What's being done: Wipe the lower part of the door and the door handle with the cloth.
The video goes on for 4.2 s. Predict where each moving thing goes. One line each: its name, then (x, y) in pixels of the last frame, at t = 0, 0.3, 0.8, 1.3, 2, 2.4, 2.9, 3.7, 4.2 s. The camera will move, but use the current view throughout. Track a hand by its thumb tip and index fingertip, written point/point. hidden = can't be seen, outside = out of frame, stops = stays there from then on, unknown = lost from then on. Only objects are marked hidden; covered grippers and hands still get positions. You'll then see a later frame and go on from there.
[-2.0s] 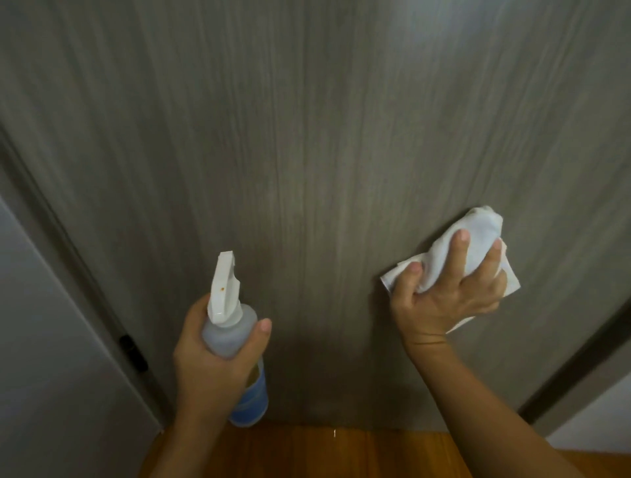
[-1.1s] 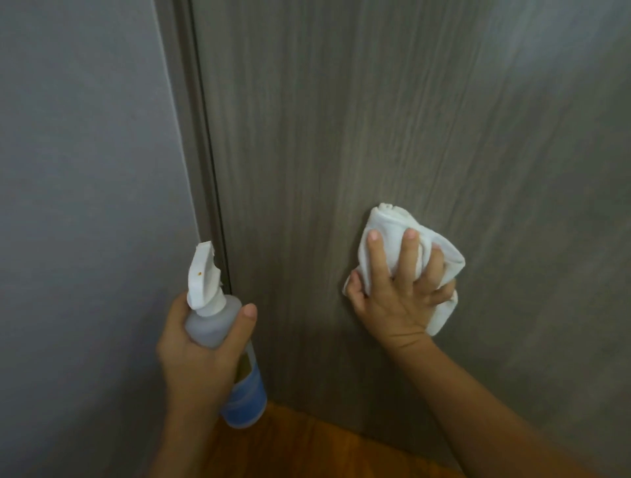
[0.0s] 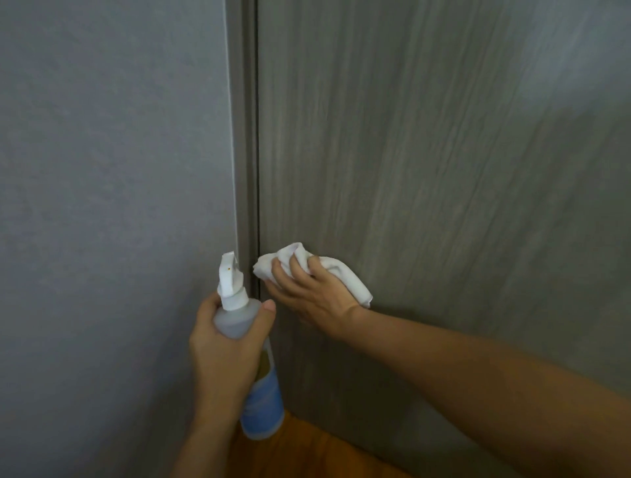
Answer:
spray bottle with blue label: (246, 347) (320, 345) (387, 358) (485, 372) outside outside outside (534, 413) (483, 406)
white cloth: (311, 270) (360, 283) (493, 310) outside outside outside outside outside (604, 394)
left hand: (268, 308)/(239, 290) (350, 323)/(315, 283) (423, 344)/(398, 305) (527, 379)/(485, 317) outside outside outside (584, 426)/(530, 356) (527, 410)/(482, 347)
right hand: (303, 301)/(271, 272) (339, 313)/(317, 274) (454, 323)/(454, 284) (564, 347)/(595, 304) outside outside outside (596, 437)/(596, 395) (559, 409)/(563, 370)

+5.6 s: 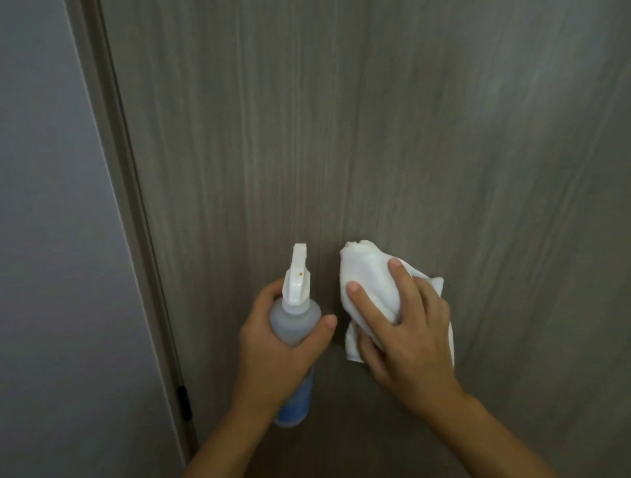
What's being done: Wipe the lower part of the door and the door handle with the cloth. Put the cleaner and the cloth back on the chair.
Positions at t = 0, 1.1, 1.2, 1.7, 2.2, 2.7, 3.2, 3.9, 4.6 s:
white cloth: (389, 298) outside outside hidden hidden hidden hidden hidden hidden
left hand: (330, 321)/(299, 284) outside unknown
right hand: (363, 319)/(357, 276) outside outside unknown

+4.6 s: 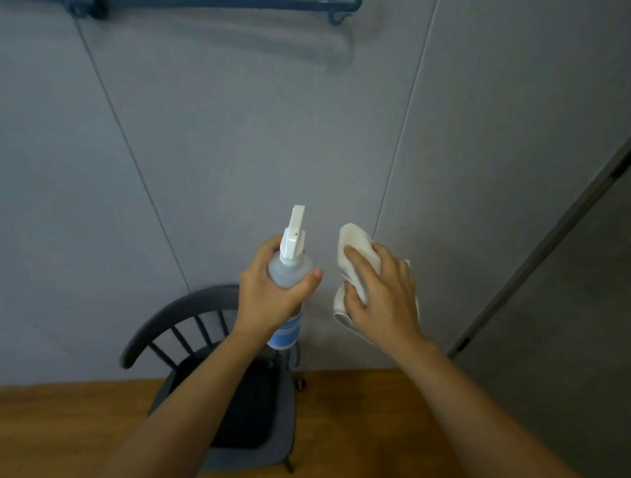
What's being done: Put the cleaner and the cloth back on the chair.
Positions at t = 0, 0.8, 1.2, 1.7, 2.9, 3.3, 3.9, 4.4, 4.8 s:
spray bottle with blue label: (289, 278) (132, 350) (145, 354) (175, 352) (187, 344) stops
white cloth: (369, 280) (240, 340) (220, 349) (208, 356) (215, 347) (208, 347) (205, 338) (212, 329) (223, 369)
left hand: (319, 270)/(294, 239) (154, 337)/(134, 321) (163, 345)/(143, 336) (190, 357)/(173, 338) (186, 351)/(193, 354) (199, 350)/(206, 339) (190, 334)/(198, 327) (198, 311)/(202, 307) (212, 346)/(209, 342)
right hand: (347, 285)/(349, 250) (227, 351)/(229, 317) (208, 364)/(209, 332) (198, 368)/(208, 343) (208, 352)/(221, 332) (222, 332)/(243, 317) (214, 339)/(230, 321) (229, 319)/(254, 294) (244, 364)/(244, 344)

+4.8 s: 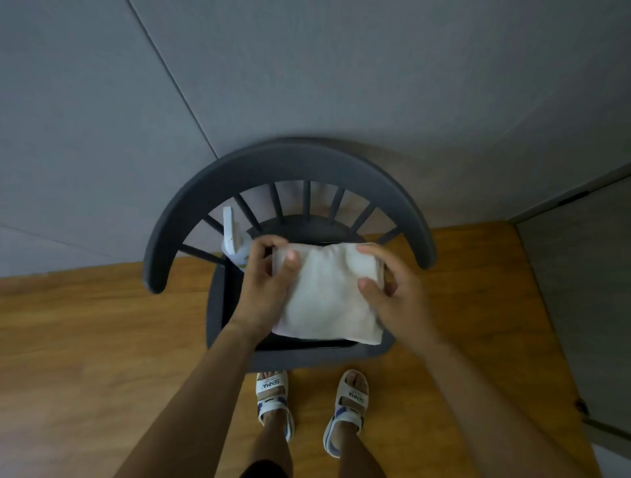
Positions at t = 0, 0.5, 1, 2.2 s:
white cloth: (328, 292) (322, 291) (324, 274) (321, 267)
left hand: (298, 256)/(289, 247) (307, 296)/(312, 264) (309, 279)/(313, 251) (326, 276)/(317, 245)
right hand: (361, 280)/(357, 249) (335, 306)/(329, 269) (332, 288)/(338, 253) (326, 271)/(331, 243)

